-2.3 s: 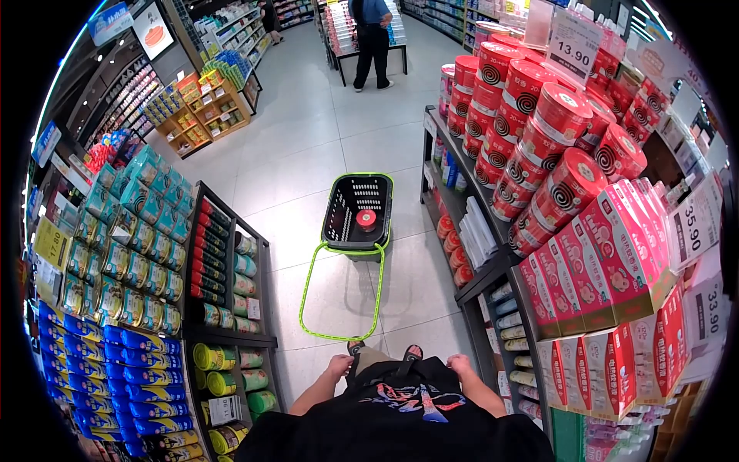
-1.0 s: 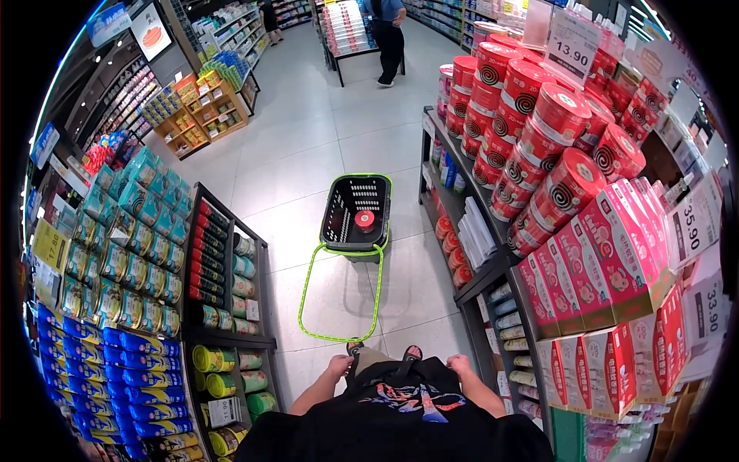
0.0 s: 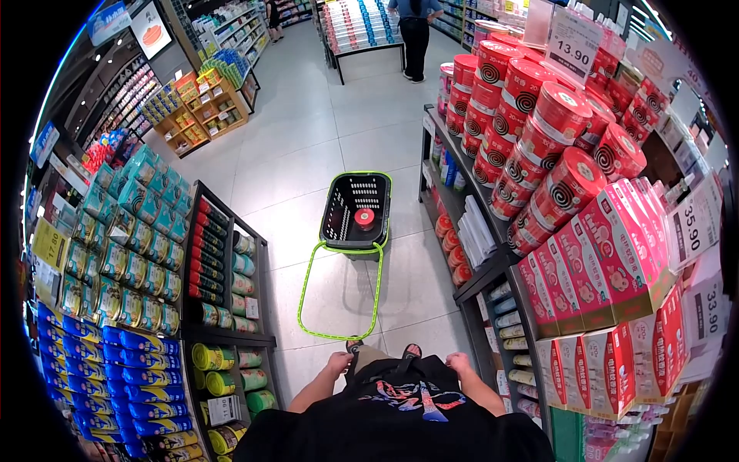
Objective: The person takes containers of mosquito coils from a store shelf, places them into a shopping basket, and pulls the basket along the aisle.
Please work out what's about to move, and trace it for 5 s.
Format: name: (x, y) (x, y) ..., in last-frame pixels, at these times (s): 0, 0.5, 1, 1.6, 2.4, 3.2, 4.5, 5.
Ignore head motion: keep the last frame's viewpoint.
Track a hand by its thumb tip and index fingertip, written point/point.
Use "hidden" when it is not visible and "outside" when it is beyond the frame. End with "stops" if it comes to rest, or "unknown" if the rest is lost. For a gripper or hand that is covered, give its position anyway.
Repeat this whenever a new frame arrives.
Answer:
left hand: (353, 356)/(353, 358) (355, 355)/(355, 358) (356, 356)/(356, 358) (357, 355)/(357, 358) (357, 355)/(357, 358) (358, 355)/(357, 357) (360, 356)/(359, 358) (381, 303)/(380, 306)
right hand: (447, 359)/(446, 358) (449, 362)/(448, 360) (450, 361)/(448, 360) (450, 361)/(449, 360) (450, 361)/(448, 360) (451, 360)/(449, 359) (449, 359)/(448, 359) (463, 305)/(464, 303)

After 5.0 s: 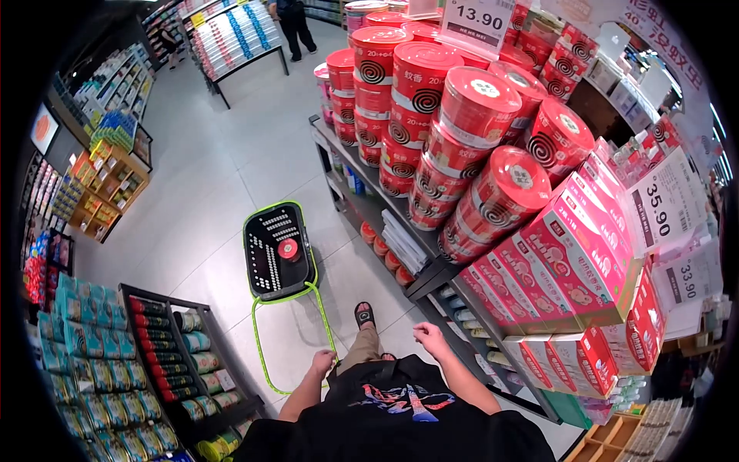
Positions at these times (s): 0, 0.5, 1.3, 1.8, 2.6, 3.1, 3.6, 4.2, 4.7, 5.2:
red mosquito coil container: (478, 107) (478, 107) (477, 103) (480, 104) (494, 92) (410, 113) (346, 168) (339, 198) (343, 204) (328, 232)
left hand: (335, 352)/(336, 354) (350, 236)/(353, 233) (416, 126)/(419, 104) (443, 123)/(437, 90) (447, 123)/(443, 81) (355, 103)/(365, 81) (295, 150)/(326, 144) (303, 186)/(319, 177) (308, 194)/(327, 188) (300, 213)/(323, 205)
right hand: (416, 333)/(415, 329) (469, 177)/(478, 157) (490, 122)/(503, 97) (498, 127)/(506, 96) (515, 100)/(531, 85) (447, 111)/(457, 89) (366, 153)/(370, 125) (363, 185)/(364, 173) (377, 195)/(371, 187) (376, 212)/(365, 196)

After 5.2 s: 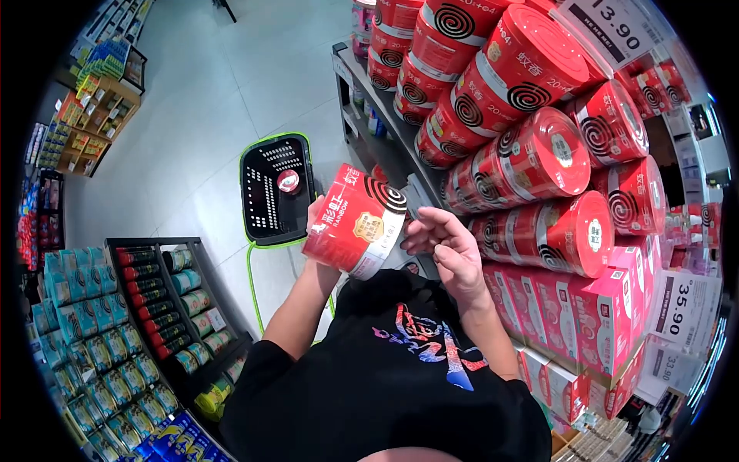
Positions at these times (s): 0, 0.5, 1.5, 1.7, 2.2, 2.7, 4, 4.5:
red mosquito coil container: (356, 223) (380, 245) (356, 245) (349, 242) (320, 227) (319, 200) (295, 183) (295, 183)
left hand: (322, 197)/(353, 190) (333, 249)/(356, 234) (282, 296)/(272, 268) (260, 286)/(253, 263) (238, 212)/(237, 213) (301, 219)/(297, 225) (310, 309)/(308, 310) (344, 327)/(338, 332)
right hand: (440, 253)/(423, 213) (411, 266)/(401, 231) (307, 288)/(296, 263) (283, 285)/(275, 262) (251, 194)/(254, 190) (277, 170)/(282, 171) (364, 229)/(366, 229) (394, 293)/(394, 291)

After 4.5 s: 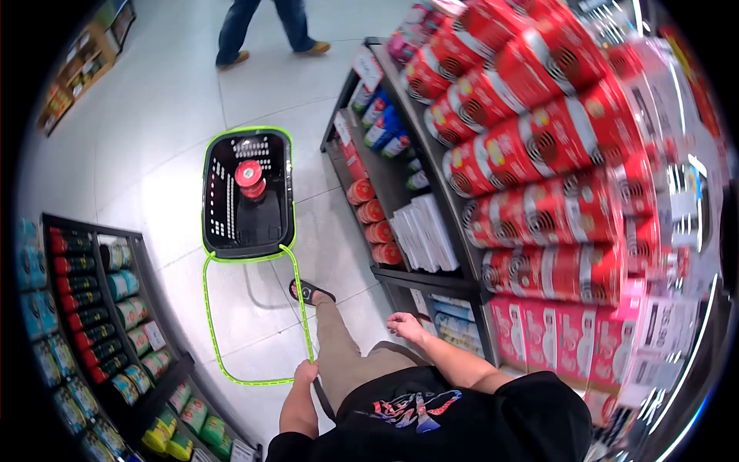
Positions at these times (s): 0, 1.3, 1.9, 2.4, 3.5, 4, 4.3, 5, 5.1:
black shopping basket with green handle: (248, 194) (268, 270) (266, 268) (267, 263) (267, 254) stops
left hand: (319, 361)/(309, 365) (341, 450)/(337, 437) (315, 449)/(302, 445) (330, 437)/(319, 436) (337, 435)/(327, 431) (332, 430)/(322, 427) (330, 426)/(320, 423) (333, 434)/(327, 433) (334, 434)/(327, 433)
right hand: (388, 324)/(387, 322) (351, 424)/(347, 423) (353, 424)/(349, 422) (379, 422)/(373, 418) (386, 422)/(386, 418) stops

